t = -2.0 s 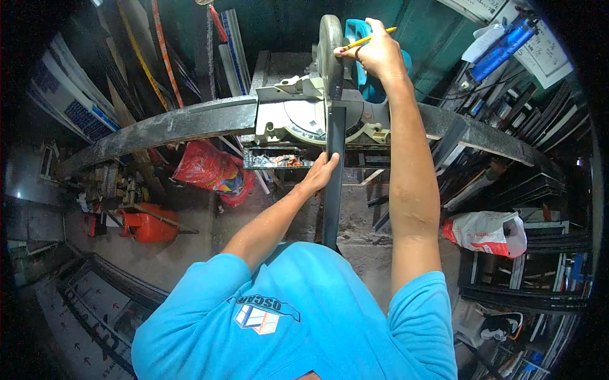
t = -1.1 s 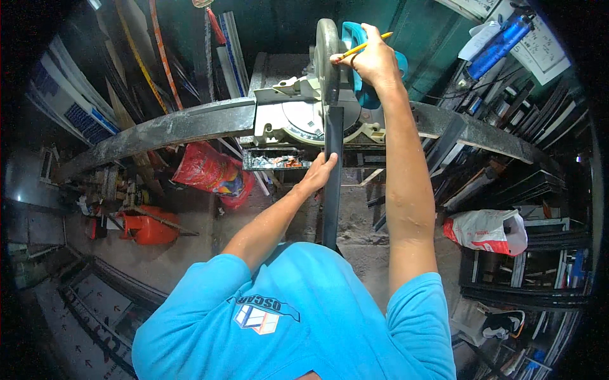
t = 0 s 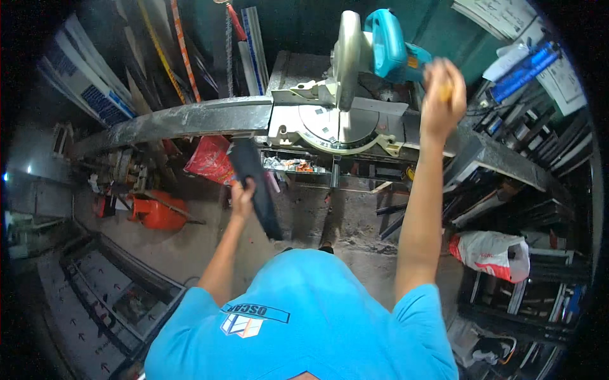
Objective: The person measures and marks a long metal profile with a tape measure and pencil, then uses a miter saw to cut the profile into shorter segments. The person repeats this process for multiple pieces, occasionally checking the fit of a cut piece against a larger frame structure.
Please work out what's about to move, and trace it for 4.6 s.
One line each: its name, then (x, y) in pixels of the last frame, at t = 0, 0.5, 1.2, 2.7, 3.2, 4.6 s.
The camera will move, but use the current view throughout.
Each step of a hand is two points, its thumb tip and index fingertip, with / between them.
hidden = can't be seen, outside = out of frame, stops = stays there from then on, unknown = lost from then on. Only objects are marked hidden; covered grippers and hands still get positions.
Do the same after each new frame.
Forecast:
black metal profile with orange film: (258, 193) (245, 207) (244, 175) (265, 107) (264, 109) (270, 111)
yellow pencil: (445, 92) (304, 127) (362, 178) hidden hidden (429, 56)
miter saw with teal handle: (362, 55) (362, 55) (362, 55) (357, 58) (353, 65) (364, 77)
left hand: (249, 178)/(253, 182) (244, 191)/(244, 201) (253, 154)/(257, 163) (293, 115)/(296, 103) (290, 116)/(292, 104) (298, 108)/(299, 103)
right hand: (439, 66)/(441, 60) (305, 122)/(302, 110) (361, 164)/(367, 155) outside outside (407, 36)/(397, 64)

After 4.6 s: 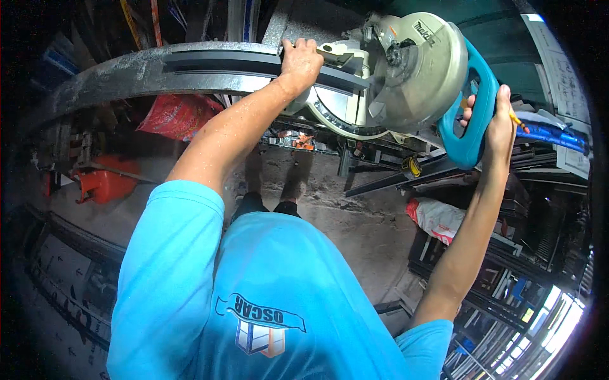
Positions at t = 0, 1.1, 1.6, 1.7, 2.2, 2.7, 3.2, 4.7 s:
yellow pencil: (515, 119) (504, 132) (501, 135) (501, 135) (506, 133) (499, 137) (499, 139) (496, 127)
right hand: (506, 84)/(476, 95) (501, 98)/(470, 104) (500, 102)/(466, 107) (500, 101)/(466, 107) (501, 98)/(470, 103) (500, 102)/(465, 109) (495, 103)/(463, 109) (493, 97)/(464, 104)

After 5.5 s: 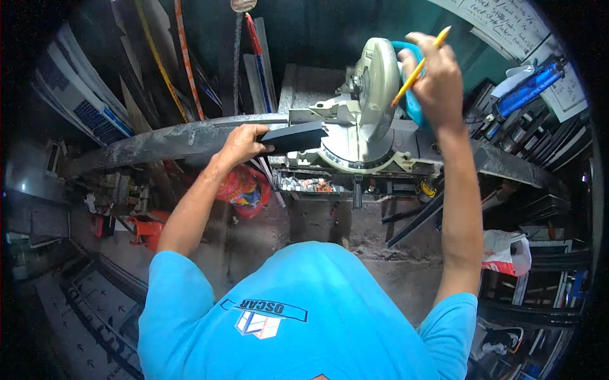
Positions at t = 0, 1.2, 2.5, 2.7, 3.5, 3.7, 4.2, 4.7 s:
black metal profile with orange film: (265, 143) (267, 185) (275, 128) (278, 129) (282, 128) stops
yellow pencil: (420, 67) (342, 171) hidden hidden hidden (456, 39) (458, 96) (458, 105)
miter saw with teal handle: (383, 87) (389, 66) (396, 71) (395, 76) (397, 81) (399, 86) (393, 105) (393, 108)
left hand: (270, 148)/(268, 135) (268, 194)/(272, 180) (312, 136)/(318, 119) (318, 134)/(323, 122) stops
right hand: (405, 53)/(411, 36) (334, 162)/(340, 158) (426, 6)/(426, 13) (424, 7)/(424, 20) (430, 15)/(425, 38) (436, 35)/(430, 65) (441, 80)/(425, 106) (442, 88)/(427, 111)

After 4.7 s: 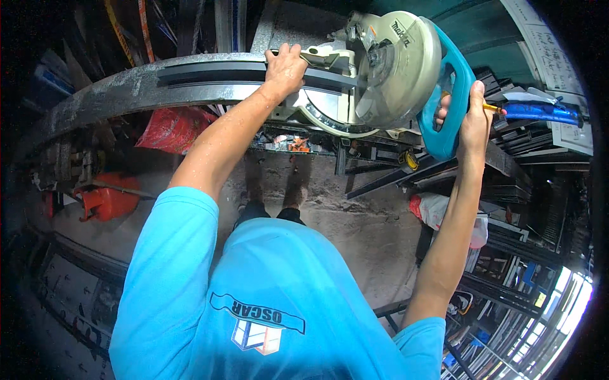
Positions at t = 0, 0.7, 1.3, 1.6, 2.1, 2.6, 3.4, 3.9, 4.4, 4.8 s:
black metal profile with orange film: (255, 72) (254, 72) (255, 72) (255, 72) (256, 72) (255, 72) (254, 72) (250, 72) (263, 131) (314, 232)
yellow pencil: (489, 107) (488, 109) (487, 111) (490, 104) (487, 108) (484, 111) (475, 114) (485, 95) (369, 188) (355, 252)
miter saw with teal handle: (403, 74) (403, 74) (402, 74) (403, 72) (402, 75) (402, 75) (399, 77) (405, 72) (433, 62) (433, 62)
left hand: (298, 81)/(300, 70) (299, 79)/(299, 69) (296, 77)/(298, 68) (297, 76)/(298, 68) (296, 76)/(297, 67) (296, 76)/(298, 67) (298, 80)/(299, 68) (296, 84)/(297, 69) (248, 136)/(257, 113) (296, 229)/(304, 216)

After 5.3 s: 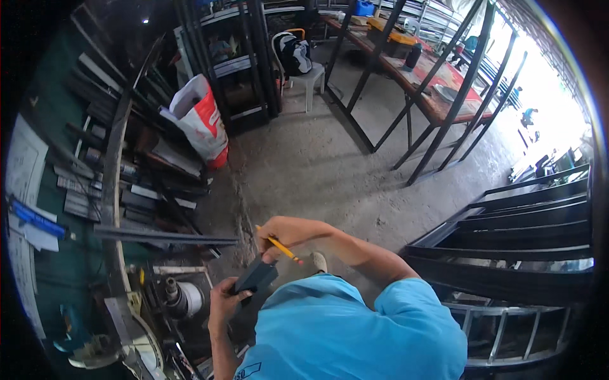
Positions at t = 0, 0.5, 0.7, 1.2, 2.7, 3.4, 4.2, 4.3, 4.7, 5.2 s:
black metal profile with orange film: (251, 282) (319, 181) (326, 144) (350, 69) outside stops
yellow pencil: (280, 246) (367, 164) (367, 132) (402, 118) outside outside stops
left hand: (252, 292)/(245, 281) (309, 197)/(311, 186) (317, 159)/(319, 151) (353, 69)/(352, 68) outside outside outside outside outside outside
right hand: (266, 262)/(266, 252) (351, 162)/(350, 164) (356, 125)/(354, 128) (394, 111)/(393, 108) (461, 2)/outside (470, 2)/outside stops

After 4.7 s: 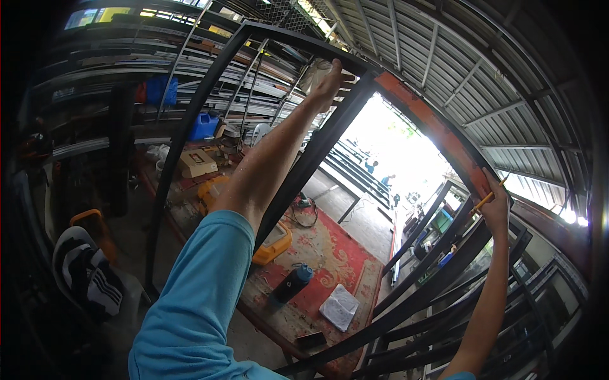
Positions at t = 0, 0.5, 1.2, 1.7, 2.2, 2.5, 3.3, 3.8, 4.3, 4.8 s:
yellow pencil: (488, 197) (489, 196) (491, 194) (486, 197) (473, 184) (472, 177) (472, 172) (474, 162) (476, 157) (472, 156)
left hand: (335, 58)/(356, 79) (336, 62)/(359, 84) (341, 63)/(357, 84) (368, 69)/(354, 78) (358, 74)/(343, 80) (358, 71)/(348, 73) (351, 69)/(342, 75) (332, 76)/(334, 66) (347, 87)/(335, 66) (339, 75)/(334, 61)
right hand: (477, 201)/(484, 168) (477, 200)/(483, 169) (481, 198)/(487, 166) (482, 190)/(489, 164) (468, 183)/(476, 162) (468, 176)/(473, 156) (471, 174)/(473, 153) (473, 167)/(475, 145) (476, 160)/(475, 146) (473, 159)/(473, 140)

